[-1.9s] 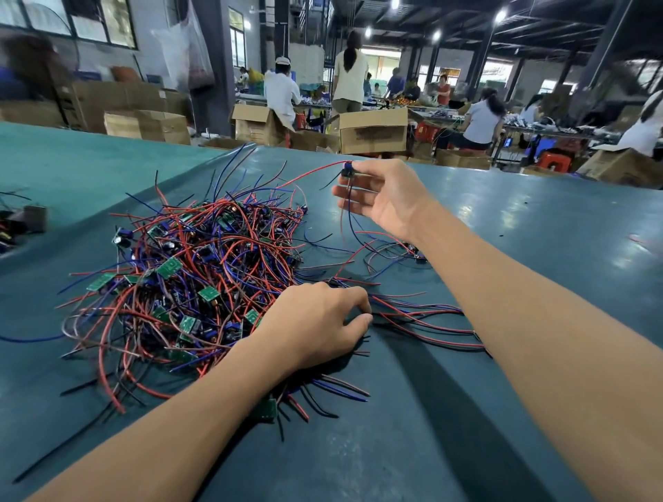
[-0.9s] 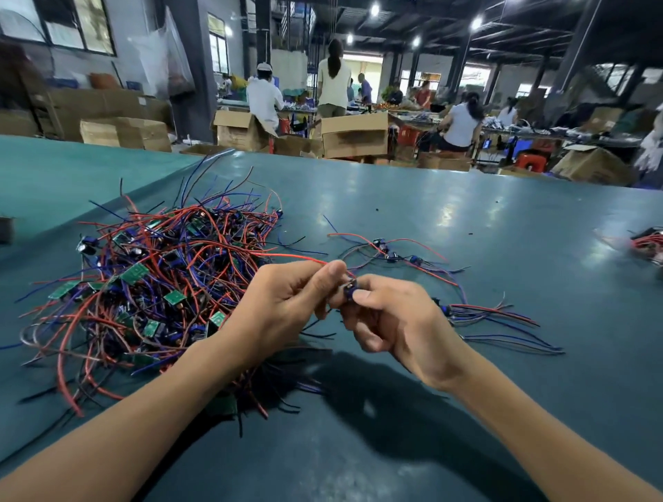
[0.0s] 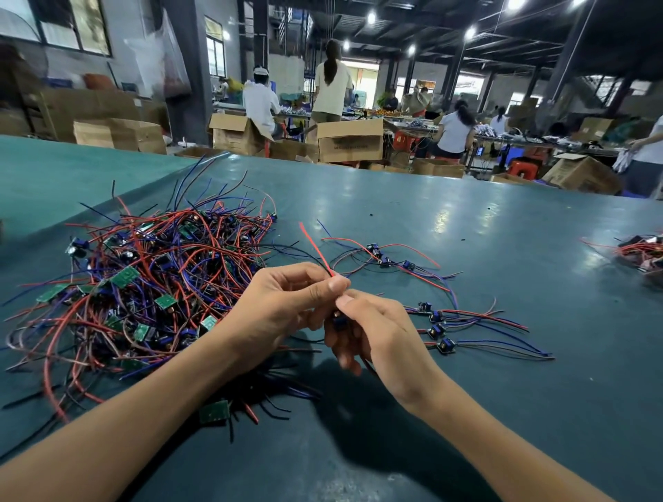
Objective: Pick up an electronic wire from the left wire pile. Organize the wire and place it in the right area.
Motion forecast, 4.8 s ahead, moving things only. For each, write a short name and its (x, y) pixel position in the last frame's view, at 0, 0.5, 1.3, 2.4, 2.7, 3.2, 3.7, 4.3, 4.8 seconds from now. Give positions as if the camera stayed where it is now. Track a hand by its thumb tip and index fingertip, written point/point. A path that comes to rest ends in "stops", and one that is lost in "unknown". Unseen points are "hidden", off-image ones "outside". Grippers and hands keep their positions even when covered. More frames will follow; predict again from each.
small circuit board with red, black and blue wires: (340, 317) (330, 337) (319, 357) (359, 263) (378, 259) (409, 245) (404, 251) (465, 261) (402, 297)
left hand: (345, 286)/(336, 300) (324, 272)/(317, 277) (264, 228)/(249, 217) (350, 304)/(364, 307) (374, 330)/(368, 339) (381, 341)/(385, 344) (393, 375)/(383, 375) (398, 355)/(394, 360) (343, 266)/(351, 276)
right hand: (339, 298)/(323, 330) (328, 322)/(316, 357) (319, 337)/(303, 370) (347, 286)/(330, 287) (369, 280)/(352, 284) (393, 258)/(381, 267) (405, 239)/(376, 265) (459, 246)/(447, 273) (396, 299)/(391, 310)

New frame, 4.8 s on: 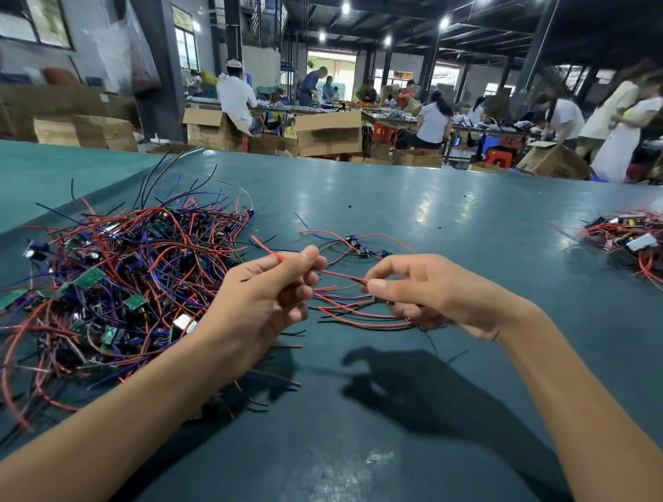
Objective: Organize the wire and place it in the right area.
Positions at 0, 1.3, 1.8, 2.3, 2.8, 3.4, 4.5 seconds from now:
small circuit board with red, black and blue wires: (375, 285) (431, 320) hidden hidden hidden hidden (428, 320)
small circuit board with red, black and blue wires: (270, 285) (270, 285) (270, 285) (267, 288) (265, 262) (289, 225) (425, 235)
left hand: (315, 257)/(324, 267) (326, 309)/(321, 304) (268, 275)/(252, 266) (286, 289)/(266, 283) (275, 265)/(260, 255) (287, 227)/(286, 229) (327, 306)/(314, 254)
right hand: (368, 287)/(365, 298) (438, 320)/(452, 310) (373, 305)/(369, 301) (353, 300)/(352, 301) (364, 286)/(363, 285) (340, 274)/(342, 241) (429, 206)/(416, 219)

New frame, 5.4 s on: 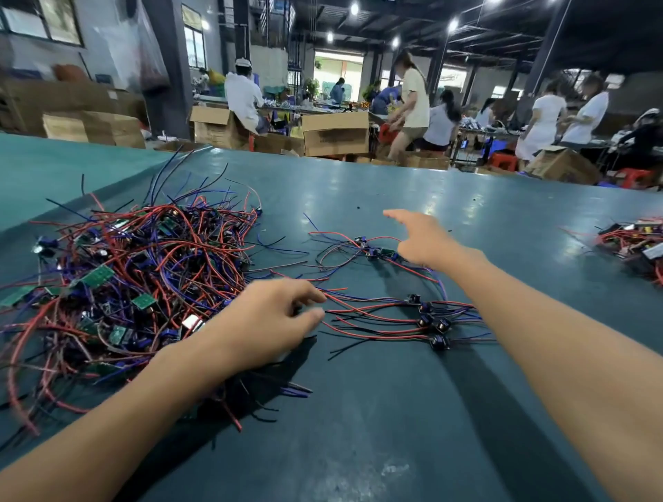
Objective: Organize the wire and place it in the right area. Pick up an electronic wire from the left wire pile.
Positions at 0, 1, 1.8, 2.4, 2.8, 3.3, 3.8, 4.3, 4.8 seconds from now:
small circuit board with red, black and blue wires: hidden hidden hidden hidden hidden (247, 217) (334, 277) (354, 270) (341, 314)
left hand: (320, 306)/(327, 291) (190, 269)/(164, 251) (288, 297)/(289, 280) (170, 243)/(175, 244) (172, 271)/(164, 257) (234, 228)/(251, 182) (342, 280)/(348, 241) (339, 289)/(339, 275) (302, 283)/(328, 248)
right hand: (408, 247)/(385, 217) (330, 351)/(293, 358) (335, 343)/(301, 346) (335, 341)/(303, 347) (336, 341)/(305, 346) (332, 338)/(299, 333) (326, 297)/(320, 286) (345, 283)/(342, 258) (347, 334)/(332, 305)

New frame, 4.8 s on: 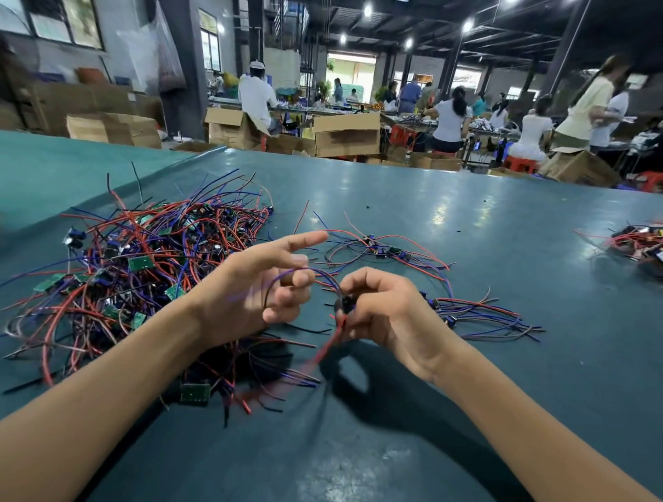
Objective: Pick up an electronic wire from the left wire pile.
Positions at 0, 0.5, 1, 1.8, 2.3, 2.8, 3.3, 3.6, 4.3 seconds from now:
small circuit board with red, black and blue wires: (347, 304) (359, 300) (349, 307) (381, 312) (386, 308) (388, 308) (375, 291) (375, 283) (440, 278)
left hand: (310, 274)/(336, 242) (324, 269)/(322, 238) (365, 300)/(357, 308) (385, 320)/(379, 345) (392, 313)/(385, 335) (383, 323)/(382, 338) (357, 285)/(368, 297) (356, 289)/(367, 304) (334, 272)/(334, 290)
right hand: (352, 324)/(338, 296) (343, 281)/(328, 303) (347, 277)/(330, 280) (380, 259)/(375, 273) (416, 240)/(425, 256) (439, 240)/(458, 256) (378, 288)/(347, 253) (379, 280)/(370, 268) (433, 284)/(429, 274)

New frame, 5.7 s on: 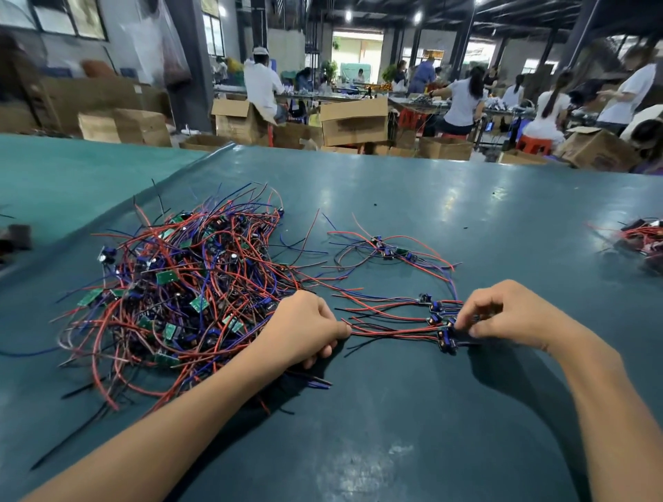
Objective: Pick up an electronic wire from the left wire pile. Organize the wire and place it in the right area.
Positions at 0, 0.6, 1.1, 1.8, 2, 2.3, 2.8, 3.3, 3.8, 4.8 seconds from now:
left hand: (350, 328)/(332, 339) (300, 268)/(293, 255) (248, 281)/(222, 274) (256, 235)/(256, 233) (283, 240)/(284, 237) (300, 272)/(312, 258) (220, 286)/(238, 268) (222, 257)/(201, 246) (227, 238)/(199, 243) (303, 161)/(309, 166)
right hand: (473, 336)/(460, 331) (447, 286)/(441, 292) (377, 306)/(371, 313) (371, 309)/(359, 310) (301, 301)/(298, 277) (277, 293)/(282, 305) (300, 297)/(291, 290) (310, 295)/(300, 290) (312, 294)/(301, 288) (325, 276)/(315, 269)

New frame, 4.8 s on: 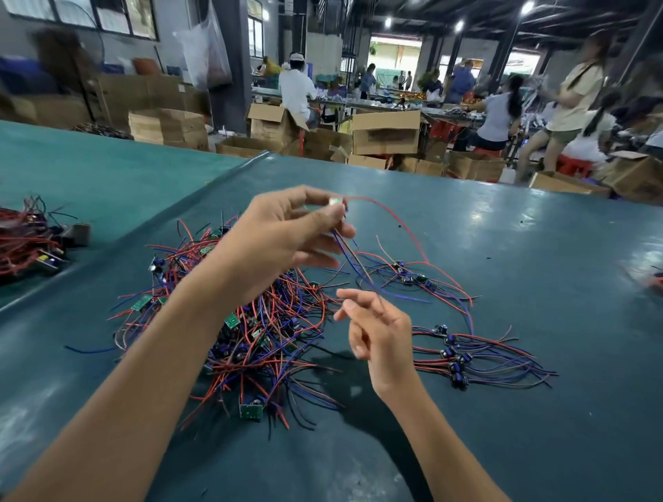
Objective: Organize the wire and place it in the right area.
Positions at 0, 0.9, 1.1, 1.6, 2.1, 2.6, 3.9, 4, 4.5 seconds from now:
small circuit board with red, black and blue wires: (337, 205) (363, 299) (357, 265) (410, 273) (402, 288) stops
small circuit board with red, black and blue wires: hidden hidden hidden hidden hidden hidden (347, 227) (352, 230) (348, 265)
left hand: (338, 213)/(343, 212) (358, 315)/(370, 318) (350, 273)/(358, 281) (392, 269)/(387, 276) (302, 269)/(303, 228) (289, 296)/(269, 297) (347, 216)/(355, 230) (352, 219)/(360, 233) (355, 261)/(354, 265)
right hand: (347, 305)/(338, 298) (374, 283)/(364, 282) (372, 289)/(366, 283) (317, 355)/(330, 368) (297, 355)/(280, 346) (302, 358)/(285, 350) (301, 358)/(285, 351) (301, 358)/(284, 351) (305, 346)/(289, 340)

